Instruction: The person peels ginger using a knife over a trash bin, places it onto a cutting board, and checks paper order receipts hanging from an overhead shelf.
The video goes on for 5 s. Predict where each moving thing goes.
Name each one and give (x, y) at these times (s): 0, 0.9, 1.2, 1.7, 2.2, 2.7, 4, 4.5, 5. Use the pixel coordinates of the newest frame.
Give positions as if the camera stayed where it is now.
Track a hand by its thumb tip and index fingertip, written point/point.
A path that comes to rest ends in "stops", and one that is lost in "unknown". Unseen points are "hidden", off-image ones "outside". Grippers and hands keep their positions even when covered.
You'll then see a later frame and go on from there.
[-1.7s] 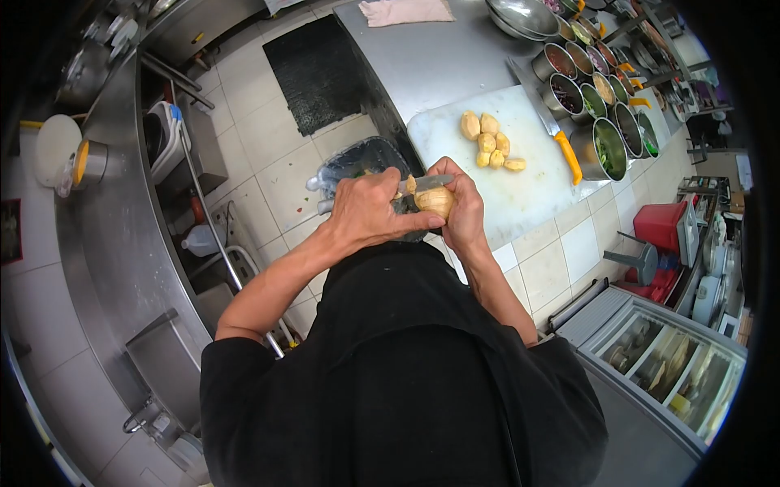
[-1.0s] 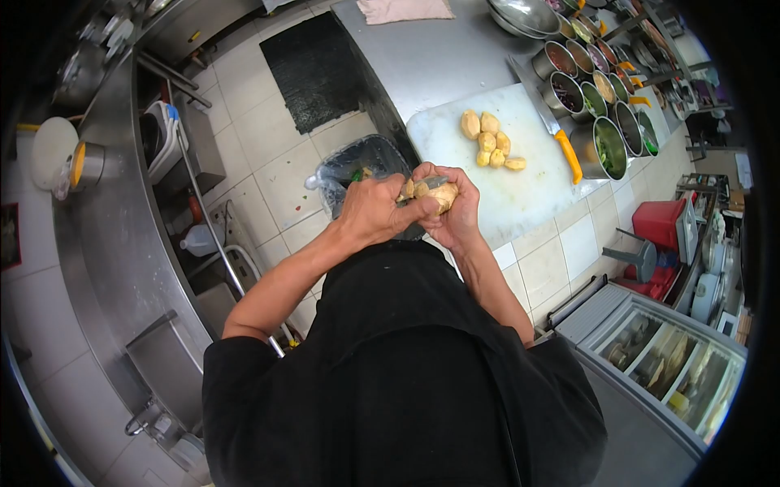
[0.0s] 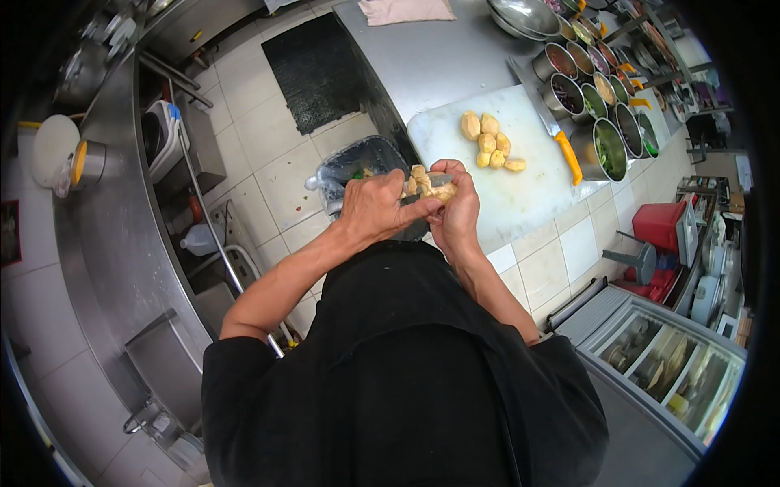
large ginger piece: (442, 191) (448, 193) (445, 206) (443, 217) (439, 215) (445, 207) (433, 191) (438, 190) (433, 184)
small paring knife: (418, 186) (402, 179) (430, 184) (433, 191) (429, 194) (428, 196) (411, 184) (417, 187) (422, 192)
left hand: (438, 207)/(392, 197) (424, 195)/(385, 211) (447, 237)/(396, 195) (443, 246)/(397, 203) (440, 243)/(393, 208) (442, 226)/(397, 211) (445, 214)/(394, 206) (446, 211)/(394, 209) (441, 202)/(401, 205)
right hand: (454, 171)/(437, 167) (467, 163)/(445, 176) (461, 180)/(435, 191) (457, 187)/(428, 203) (450, 185)/(437, 201) (458, 183)/(443, 195) (451, 163)/(423, 168) (458, 168)/(428, 175) (455, 169)/(427, 176)

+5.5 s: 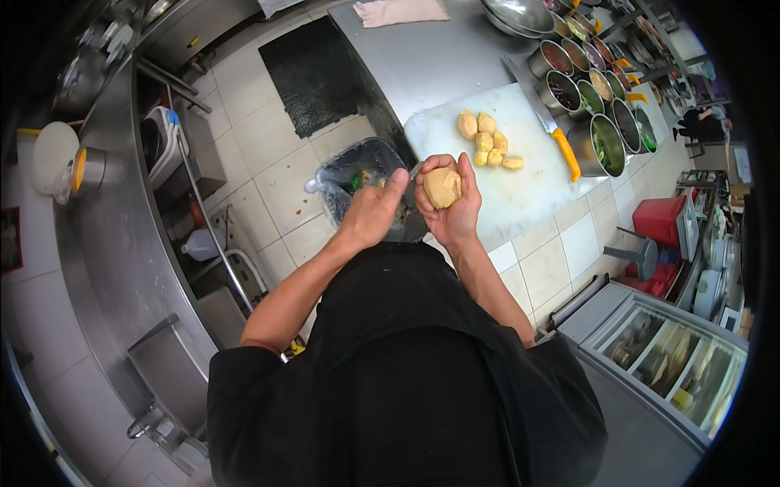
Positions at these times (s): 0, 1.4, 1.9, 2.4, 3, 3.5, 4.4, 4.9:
large ginger piece: (442, 187) (435, 203) (436, 195) (440, 179) (503, 182) (508, 131) stops
small paring knife: (408, 178) (423, 190) (419, 192) (404, 182) (383, 214) (409, 242) (447, 188) (300, 263)
left hand: (401, 175)/(387, 219) (438, 201)/(404, 203) (447, 220)/(397, 215) (399, 189)/(388, 229) (387, 182)/(380, 220) (401, 189)/(407, 227) (431, 181)/(447, 212) (279, 269)/(311, 277)
right hand: (469, 155)/(435, 170) (444, 174)/(426, 184) (450, 179)/(427, 189) (467, 156)/(432, 167) (514, 175)/(503, 176) (507, 120)/(506, 122) (449, 199)/(448, 197) (290, 223)/(296, 234)

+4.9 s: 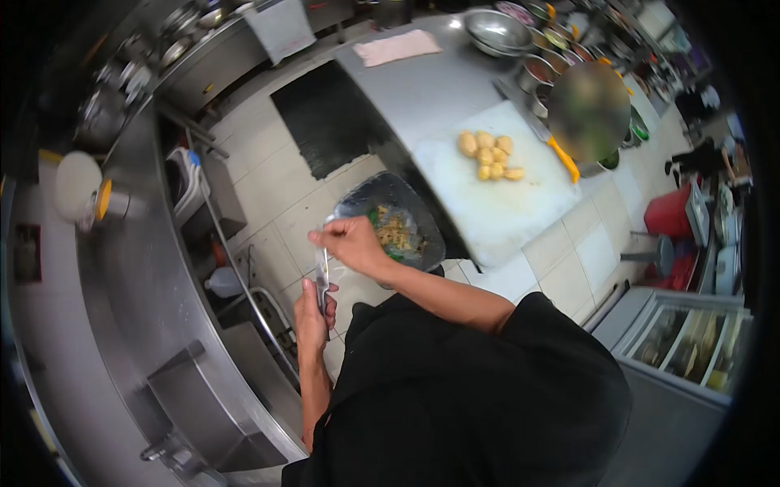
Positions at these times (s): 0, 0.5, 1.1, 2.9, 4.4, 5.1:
small paring knife: (324, 275) (149, 406) hidden hidden hidden hidden
left hand: (305, 280)/(336, 289) (170, 425)/(168, 420) unknown
right hand: (314, 235)/(320, 246) (185, 303)/(198, 309) (159, 320)/(162, 319) (244, 268)/(254, 282) (553, 348)/(548, 345) (542, 395)/(540, 397)

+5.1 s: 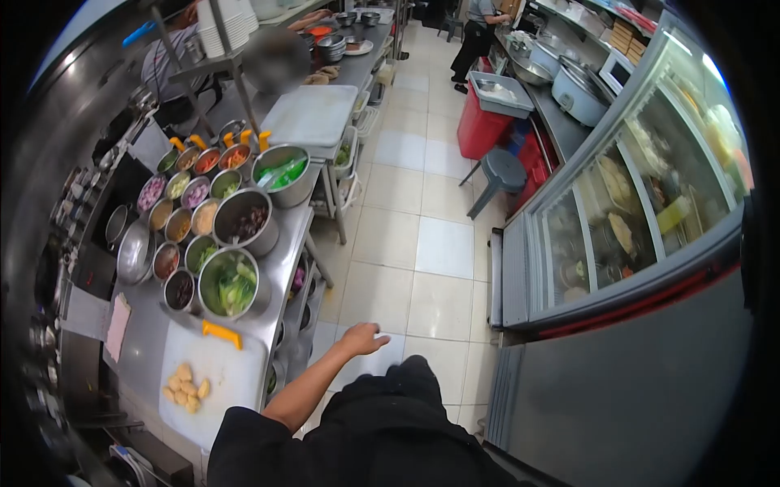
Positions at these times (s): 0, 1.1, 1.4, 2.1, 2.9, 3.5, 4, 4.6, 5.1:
brown cloth rag: (322, 75) (322, 75) (324, 76) (388, 32) (364, 40) (367, 33) (368, 29) (372, 17) (372, 17)
left hand: (389, 340)/(376, 333) (346, 65)/(329, 72) (335, 62)/(319, 68) (389, 29)/(384, 28) outside outside outside stops
right hand: (465, 449)/(467, 449) (472, 228)/(477, 239) (470, 199)/(473, 207) (400, 40)/(398, 42) (367, 34)/(363, 32) (371, 28)/(370, 26) (367, 21)/(367, 22) outside outside

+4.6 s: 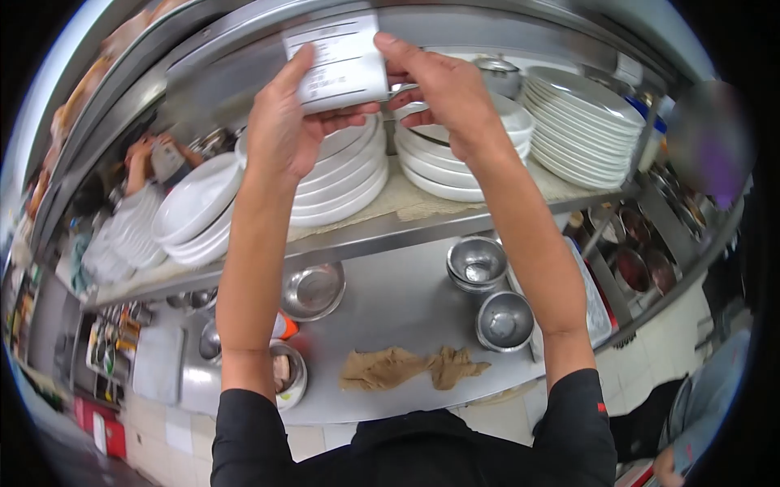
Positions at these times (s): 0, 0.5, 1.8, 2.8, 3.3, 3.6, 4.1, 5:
white paper order receipt: (629, 68) (629, 68) (630, 68) (572, 66) (438, 46) (446, 56) (438, 58) (431, 32)
left hand: (310, 48)/(345, 60) (307, 79)/(339, 84) (316, 100)/(322, 81) (289, 94)/(289, 87) (268, 126)/(267, 110) (276, 137)/(279, 118) (292, 139)/(297, 123) (314, 96)/(303, 86)
right hand: (383, 44)/(388, 76) (353, 21)/(351, 48) (642, 62)/(655, 81) (602, 61)/(576, 57) (445, 38)/(446, 47) (457, 42)/(457, 59) (444, 50)/(450, 61) (435, 37)/(444, 47)

